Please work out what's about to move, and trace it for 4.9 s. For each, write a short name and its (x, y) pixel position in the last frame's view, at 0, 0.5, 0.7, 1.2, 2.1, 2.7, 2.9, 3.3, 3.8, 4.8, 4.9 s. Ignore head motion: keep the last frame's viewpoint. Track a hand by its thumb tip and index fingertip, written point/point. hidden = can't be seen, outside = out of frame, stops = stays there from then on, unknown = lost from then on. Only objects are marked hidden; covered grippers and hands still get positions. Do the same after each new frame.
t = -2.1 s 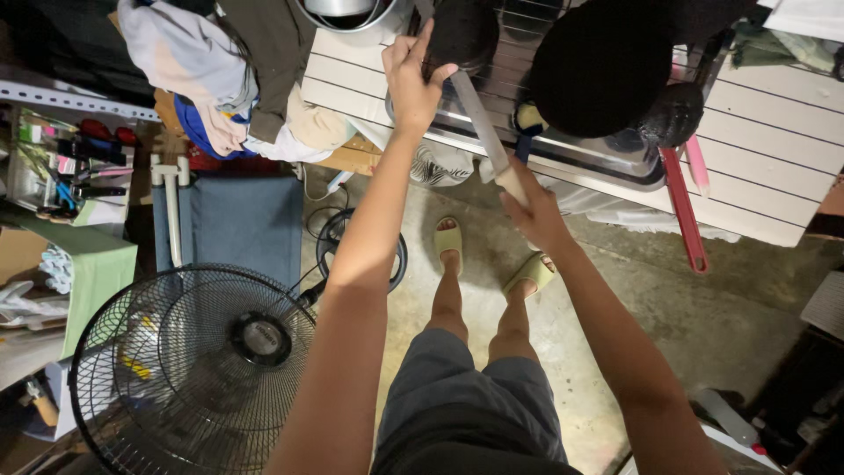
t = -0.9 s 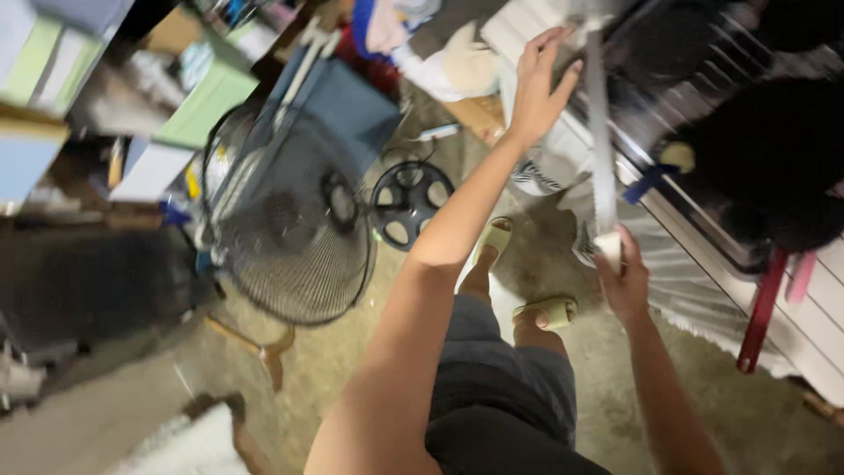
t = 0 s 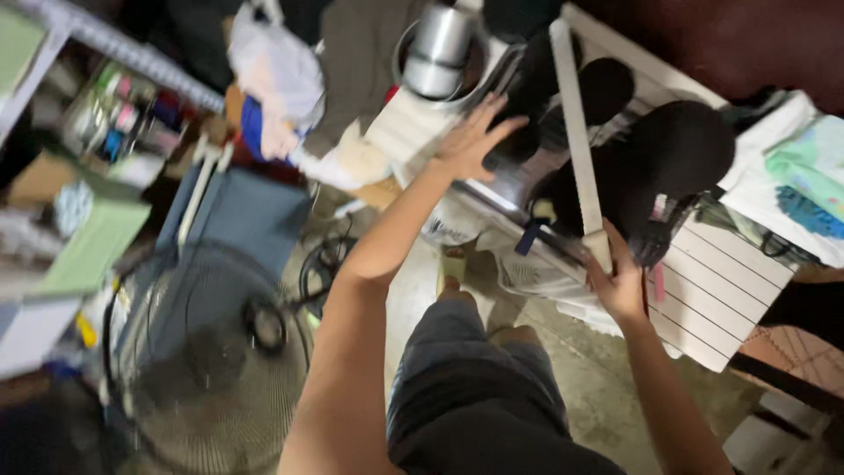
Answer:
long serrated knife with white handle: (580, 152) (590, 155) (594, 151) (601, 152) (604, 138) (599, 135) (599, 136) (606, 135) (629, 135) (686, 145) (696, 146)
small thin round chocolate cake layer: (512, 139) (513, 151) (512, 142) (501, 115) (489, 100) (488, 129) (497, 158) (512, 167) (514, 161) (491, 165) (489, 165)
left hand: (488, 181)/(524, 120) (483, 179)/(538, 141) (483, 181)/(534, 140) (481, 154)/(522, 112) (486, 122)/(491, 69) (475, 143)/(500, 89) (487, 195)/(519, 150) (505, 198)/(535, 145) (490, 189)/(542, 139) (560, 126)/(599, 114) (552, 106)/(583, 97)
right hand: (587, 259)/(604, 224) (595, 266)/(616, 232) (596, 264)/(618, 229) (597, 266)/(620, 232) (607, 252)/(625, 216) (607, 249)/(625, 212) (607, 247)/(626, 211) (611, 247)/(631, 210) (624, 242)/(648, 207) (635, 251)/(668, 228) (639, 255)/(671, 233)

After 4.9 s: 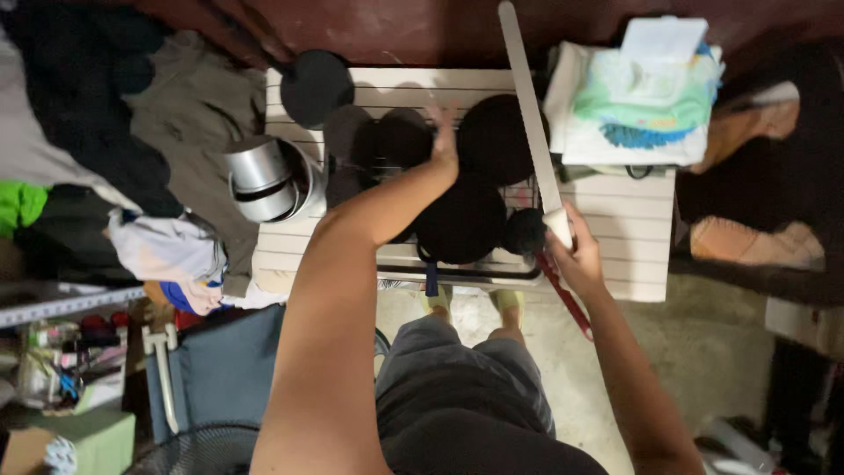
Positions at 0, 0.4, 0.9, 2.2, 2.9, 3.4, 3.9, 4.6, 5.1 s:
long serrated knife with white handle: (534, 129) (537, 130) (556, 142) (525, 182) (526, 187) (531, 183) (550, 185) (587, 159) (584, 168)
small thick round chocolate cake: (404, 136) (404, 137) (419, 116) (536, 204) (546, 187) (545, 182) (529, 175) (600, 209) (600, 209)
glossy domed chocolate cake top: (524, 232) (524, 232) (524, 232) (524, 232) (524, 232) (524, 232) (524, 232) (583, 257) (551, 226)
left hand: (419, 149)/(440, 128) (411, 141)/(424, 122) (415, 130)/(412, 98) (461, 181)/(435, 127) (467, 180)/(438, 121) (473, 175)/(435, 116) (472, 173)/(437, 118) (558, 260)/(576, 238) (543, 226)/(543, 210)
right hand: (550, 235)/(563, 203) (550, 236)/(564, 204) (555, 238)/(574, 207) (579, 251)/(573, 220) (584, 256)/(576, 225) (587, 254)/(578, 223) (603, 257)/(598, 226) (628, 244)/(627, 212) (625, 251)/(622, 219)

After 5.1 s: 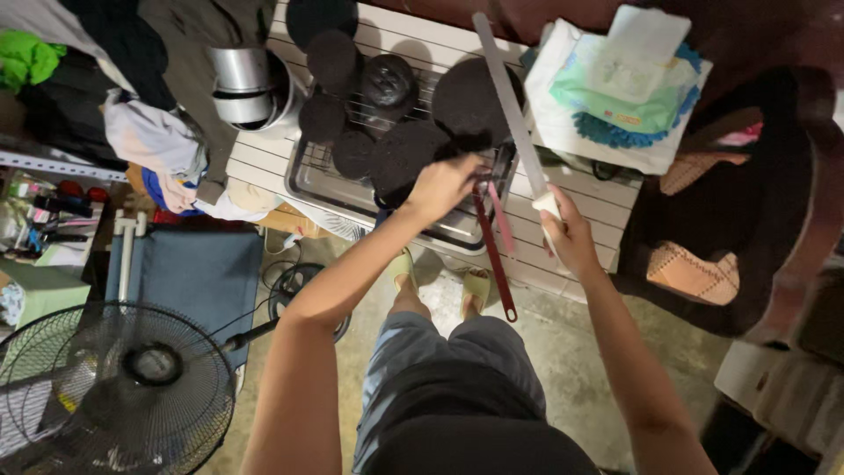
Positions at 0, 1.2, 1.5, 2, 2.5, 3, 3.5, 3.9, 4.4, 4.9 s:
long serrated knife with white handle: (518, 129) (519, 123) (523, 123) (517, 124) (501, 128) (464, 154) (453, 144) (449, 140) (443, 130) (456, 142)
small thick round chocolate cake: (388, 84) (388, 84) (388, 84) (388, 84) (388, 84) (388, 84) (409, 81) (407, 83) (402, 79) (396, 78)
glossy domed chocolate cake top: (455, 169) (406, 103) (407, 101) (398, 94) (398, 115) (396, 98) (384, 87) (381, 84) stops
left hand: (473, 182)/(474, 165) (397, 96)/(392, 77) (404, 94)/(384, 81) (395, 109)/(396, 96) (414, 114)/(399, 96) (397, 81)/(381, 49) (395, 102)/(369, 56) (394, 106)/(365, 55) stops
right hand: (543, 217)/(548, 186) (539, 217)/(547, 186) (539, 219)/(548, 187) (538, 220)/(545, 190) (531, 216)/(537, 185) (505, 223)/(503, 192) (496, 220)/(495, 192) (493, 217)/(492, 190) (486, 206)/(486, 171) (491, 198)/(490, 169)

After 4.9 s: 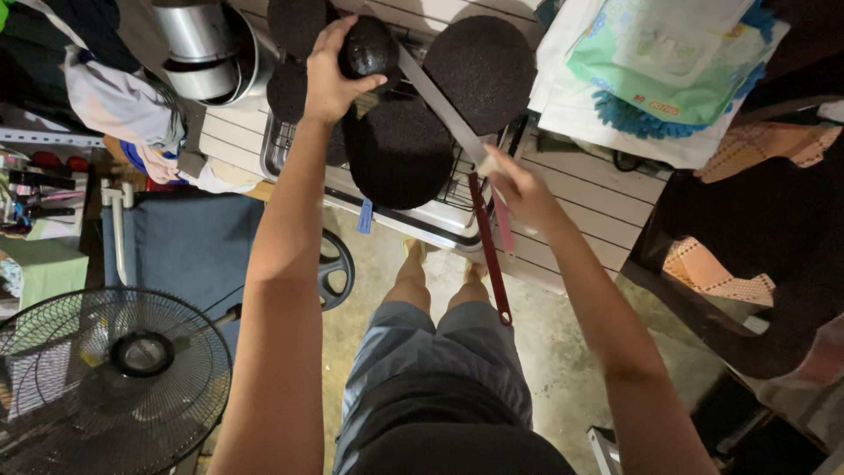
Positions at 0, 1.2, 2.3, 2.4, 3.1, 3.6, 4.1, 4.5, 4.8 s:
long serrated knife with white handle: (451, 116) (457, 120) (467, 118) (462, 117) (473, 113) (475, 111) (486, 115) (573, 149) (577, 139)
small thick round chocolate cake: (371, 62) (361, 63) (371, 67) (366, 68) (381, 69) (382, 73) stops
glossy domed chocolate cake top: (368, 46) (375, 47) (388, 56) (385, 56) (398, 55) (400, 56) (401, 57) (395, 58) (403, 63)
left hand: (384, 83)/(355, 19) (389, 96)/(351, 22) (385, 92)/(372, 29) (385, 94)/(373, 29) (395, 89)/(380, 34) unknown
right hand: (489, 177)/(488, 145) (511, 164)/(518, 140) (530, 168)/(551, 170) (527, 167)/(545, 169) (536, 153)/(554, 149) (544, 146)/(564, 141) (563, 149)/(577, 142) (661, 208)/(670, 201) (656, 214)/(661, 217)

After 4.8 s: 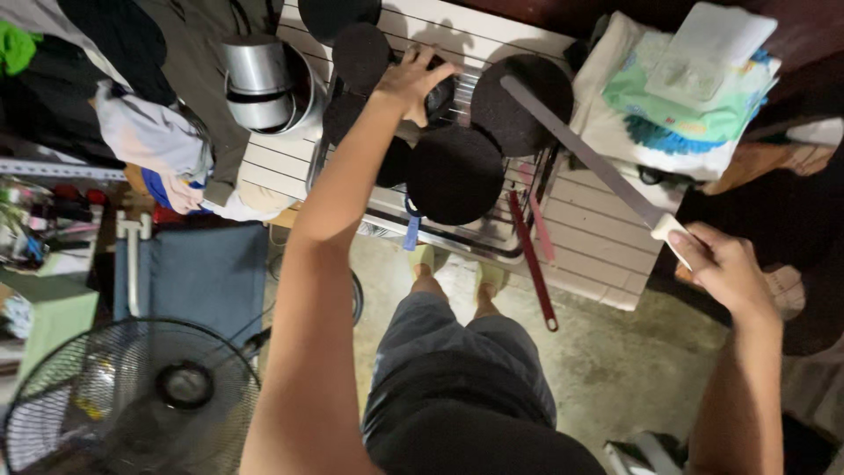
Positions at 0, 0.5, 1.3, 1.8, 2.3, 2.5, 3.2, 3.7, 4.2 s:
long serrated knife with white handle: (596, 165) (588, 148) (556, 135) (551, 138) (540, 139) (537, 134) (539, 124) (539, 123) (533, 114)
small thick round chocolate cake: (434, 100) (434, 100) (434, 100) (434, 100) (434, 100) (434, 100) (430, 90) (420, 92) (406, 76)
glossy domed chocolate cake top: (433, 87) (436, 91) (366, 134) (385, 147) (391, 137) (384, 138) (356, 138) stops
left hand: (420, 127)/(454, 69) (421, 122)/(448, 63) (366, 159)/(384, 100) (390, 177)/(406, 115) (401, 167)/(395, 100) (392, 160)/(384, 103) (437, 108)/(422, 50) (436, 114)/(427, 59) (427, 84)/(420, 51)
right hand: (673, 239)/(677, 242) (649, 229)/(648, 232) (625, 209)/(632, 223) (615, 203)/(619, 211) (606, 203)/(613, 215) (600, 199)/(602, 209) (589, 204)/(585, 214) (586, 201)/(581, 211) (570, 208)/(568, 206)

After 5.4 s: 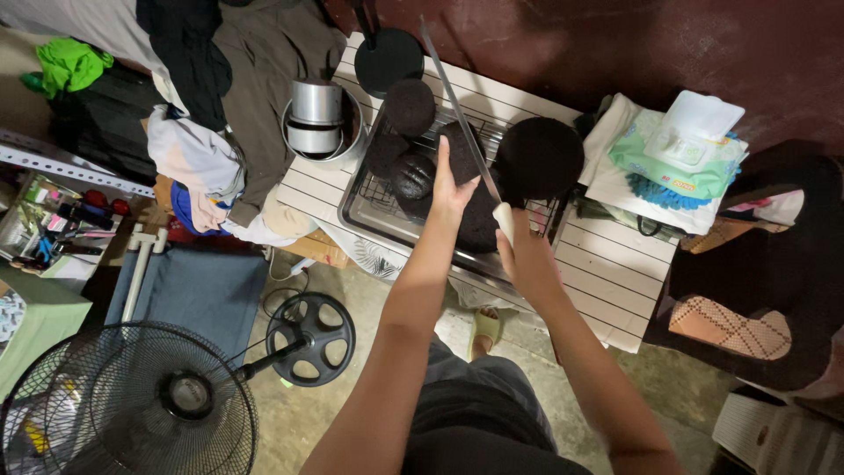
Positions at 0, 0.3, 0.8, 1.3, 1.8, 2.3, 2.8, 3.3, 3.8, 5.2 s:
long serrated knife with white handle: (472, 142) (477, 183) (481, 167) (470, 131) (478, 191) (488, 220) (487, 216) (542, 157) (556, 174) (556, 170)
small thick round chocolate cake: (460, 152) (446, 149) (464, 143) (476, 146) (462, 143) (457, 136) (455, 135) (463, 123) (490, 121) (476, 123)
left hand: (442, 139)/(459, 138) (429, 130)/(446, 127) (445, 130)/(466, 124) (452, 133)/(477, 127) (439, 127)/(466, 124) (432, 119)/(459, 120) (424, 121)/(454, 116) (453, 113)/(452, 102) (497, 118)/(480, 89) (469, 135)/(458, 101)
right hand: (499, 235)/(511, 213) (506, 270)/(518, 241) (504, 257)/(520, 229) (488, 222)/(502, 205) (501, 269)/(512, 247) (515, 296)/(530, 266) (517, 296)/(529, 268) (557, 269)/(566, 252) (569, 272)/(583, 249) (570, 269)/(577, 257)

